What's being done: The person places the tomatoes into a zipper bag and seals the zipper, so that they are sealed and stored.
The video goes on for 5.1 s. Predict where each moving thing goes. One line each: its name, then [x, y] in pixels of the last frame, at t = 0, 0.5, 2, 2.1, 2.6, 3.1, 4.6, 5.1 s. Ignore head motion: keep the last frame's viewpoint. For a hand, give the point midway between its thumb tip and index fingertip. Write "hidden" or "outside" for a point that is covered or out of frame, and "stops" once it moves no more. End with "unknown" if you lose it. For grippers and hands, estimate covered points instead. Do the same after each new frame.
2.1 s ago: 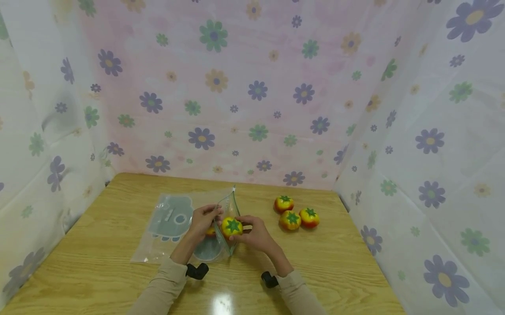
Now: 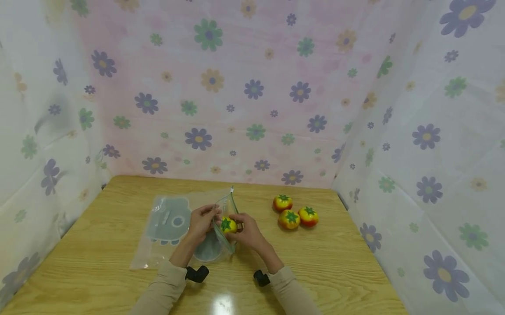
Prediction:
yellow-red tomato: [228, 227] [227, 230] [220, 227] [220, 227] [215, 230] stops
right hand: [231, 226] [232, 230] [228, 225] [227, 225] [224, 227] [227, 225] [284, 208] [294, 215]

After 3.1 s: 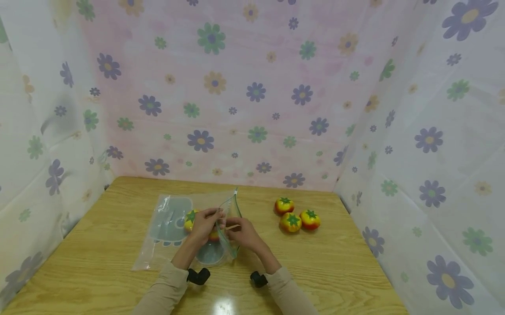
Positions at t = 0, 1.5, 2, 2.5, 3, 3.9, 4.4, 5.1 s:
yellow-red tomato: [290, 223] [290, 223] [290, 222] [288, 222] [288, 225] [287, 229] [285, 231] [272, 232]
right hand: [229, 227] [285, 211] [296, 218] [293, 219] [291, 223] [290, 228] [290, 231] [279, 230]

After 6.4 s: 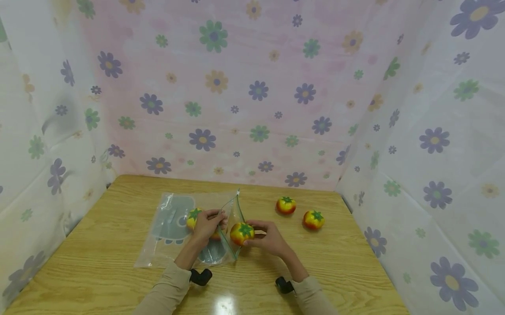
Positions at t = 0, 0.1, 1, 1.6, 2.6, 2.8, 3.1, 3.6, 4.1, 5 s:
yellow-red tomato: [242, 234] [241, 234] [237, 232] [238, 231] [235, 229] [234, 228] [233, 229] [231, 231] [228, 230] [224, 230]
right hand: [249, 233] [248, 233] [243, 231] [244, 230] [239, 229] [236, 229] [235, 229] [235, 231] [234, 229] [230, 226]

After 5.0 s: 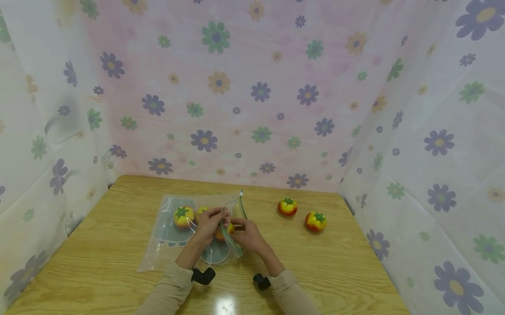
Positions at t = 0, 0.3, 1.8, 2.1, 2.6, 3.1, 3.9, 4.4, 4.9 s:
right hand: [231, 227] [231, 226] [239, 222] [250, 214] [272, 211] [287, 207] [298, 204] [294, 205] [289, 206]

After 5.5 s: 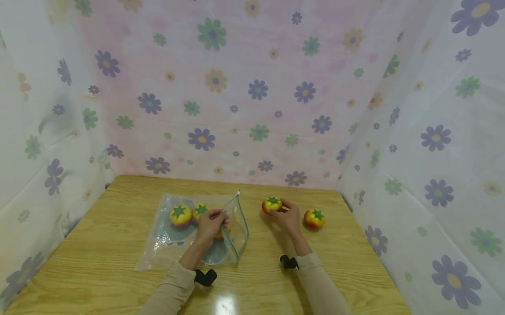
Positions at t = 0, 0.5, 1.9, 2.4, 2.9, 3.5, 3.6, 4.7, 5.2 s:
yellow-red tomato: [271, 207] [257, 205] [241, 225] [241, 222] [238, 224] [235, 225] [235, 226] [231, 230] [231, 228]
right hand: [279, 205] [265, 204] [248, 226] [247, 223] [242, 225] [240, 226] [239, 227] stops

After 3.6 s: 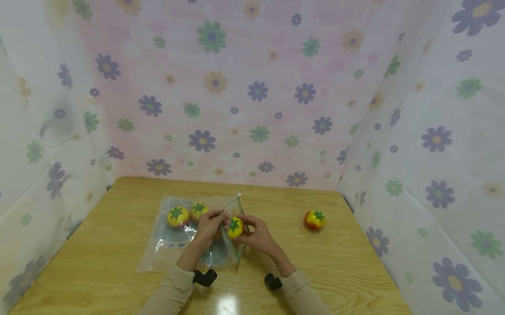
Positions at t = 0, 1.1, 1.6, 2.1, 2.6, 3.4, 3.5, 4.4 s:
yellow-red tomato: [235, 227] [232, 231] [232, 230] [230, 230] [229, 230] [224, 232] [223, 232] [219, 237]
right hand: [240, 228] [238, 231] [238, 230] [235, 230] [235, 230] [232, 228] stops

